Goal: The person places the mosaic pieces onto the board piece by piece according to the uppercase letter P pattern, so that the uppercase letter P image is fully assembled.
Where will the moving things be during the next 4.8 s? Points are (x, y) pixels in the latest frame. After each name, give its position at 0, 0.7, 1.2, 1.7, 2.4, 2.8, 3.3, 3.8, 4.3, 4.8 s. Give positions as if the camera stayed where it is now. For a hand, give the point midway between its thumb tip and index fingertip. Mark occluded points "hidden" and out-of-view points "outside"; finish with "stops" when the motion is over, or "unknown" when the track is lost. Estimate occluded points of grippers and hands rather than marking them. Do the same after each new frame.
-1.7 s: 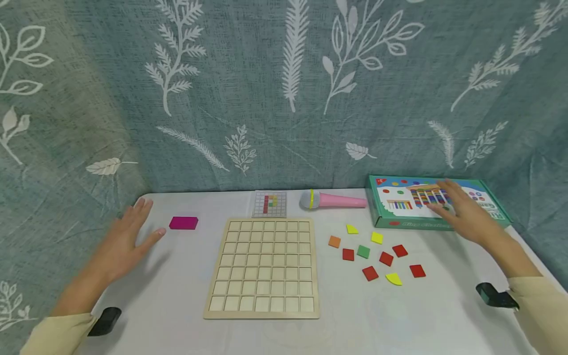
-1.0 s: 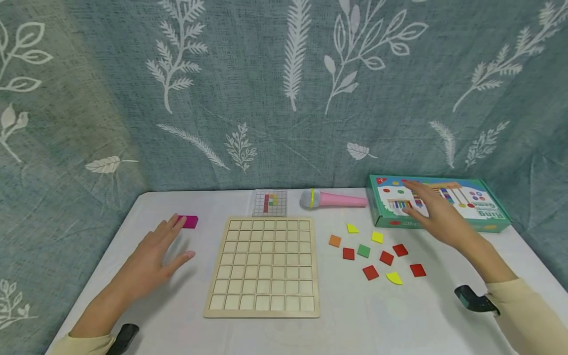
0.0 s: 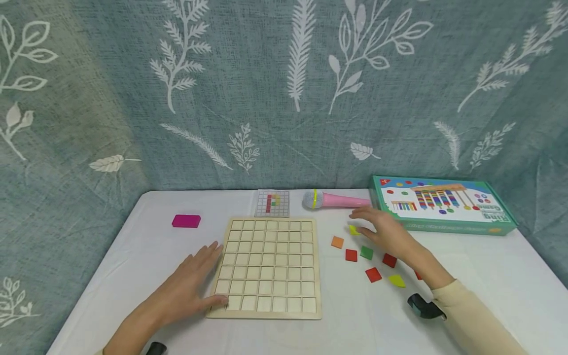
yellow quarter-circle tile: (353, 230) (354, 231) (352, 234) (321, 230) (285, 235) stops
left hand: (218, 269) (222, 284) stops
right hand: (340, 223) (336, 228) (332, 223) (303, 219) (267, 226) (264, 228) (265, 230) (289, 224) (316, 228) (321, 237)

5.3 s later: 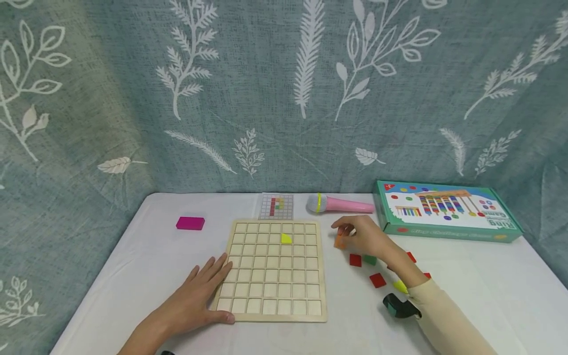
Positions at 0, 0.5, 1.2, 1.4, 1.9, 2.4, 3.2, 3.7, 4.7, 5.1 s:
orange square tile: (341, 242) (319, 239) (288, 238) (281, 238) (274, 238) stops
red square tile: (355, 260) (355, 260) (355, 260) (355, 260) (355, 260) (355, 260) (355, 260) (355, 260) (351, 260) (344, 255)
right hand: (323, 233) (302, 229) (270, 230) (264, 230) (258, 230) (260, 233) (300, 227) (329, 245) (330, 257) (326, 253)

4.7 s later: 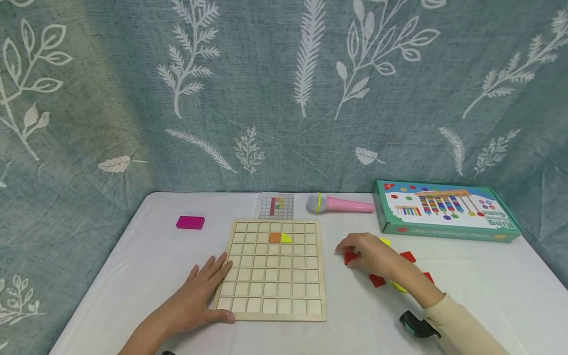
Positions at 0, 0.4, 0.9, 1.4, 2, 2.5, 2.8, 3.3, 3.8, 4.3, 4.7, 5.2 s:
red square tile: (351, 258) (344, 254) (326, 243) (303, 237) (273, 239) (262, 237) stops
right hand: (330, 256) (326, 252) (309, 240) (286, 232) (257, 232) (247, 228) (247, 229) (248, 232) (255, 230) (300, 230) (343, 237) (385, 253)

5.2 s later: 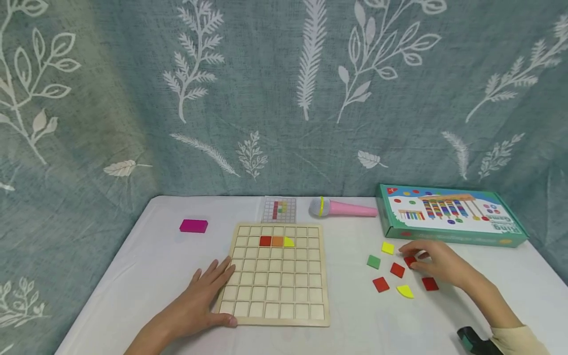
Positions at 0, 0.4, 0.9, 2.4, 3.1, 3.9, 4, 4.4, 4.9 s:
red square tile: (411, 261) (412, 263) (413, 264) (359, 240) (314, 241) (271, 248) (268, 250) (263, 253) (263, 254)
right hand: (388, 257) (390, 258) (391, 259) (341, 232) (298, 231) (255, 238) (251, 240) (246, 244) (247, 246)

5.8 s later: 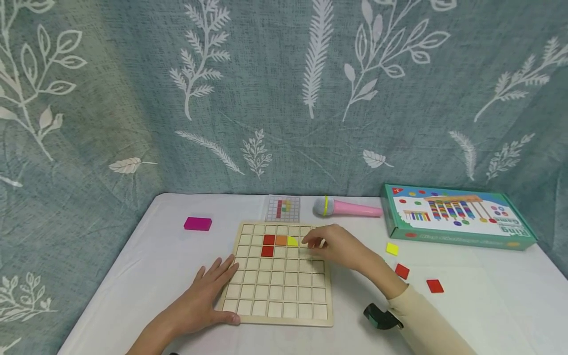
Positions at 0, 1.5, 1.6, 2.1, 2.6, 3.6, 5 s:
red square tile: hidden (385, 286) (386, 287) (385, 290) (364, 276) (280, 259) (265, 264)
right hand: (295, 246) (363, 281) (363, 281) (362, 279) (343, 265) (264, 251) (248, 257)

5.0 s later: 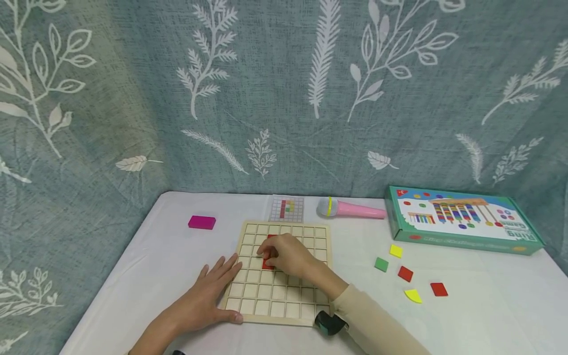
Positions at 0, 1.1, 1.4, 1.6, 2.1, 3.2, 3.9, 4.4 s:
red square tile: (406, 274) (406, 274) (406, 274) (406, 274) (407, 271) (381, 264) (345, 264) (314, 266)
right hand: (251, 256) (314, 250) (344, 251) (363, 255) (385, 269) (361, 255) (327, 257) (298, 258)

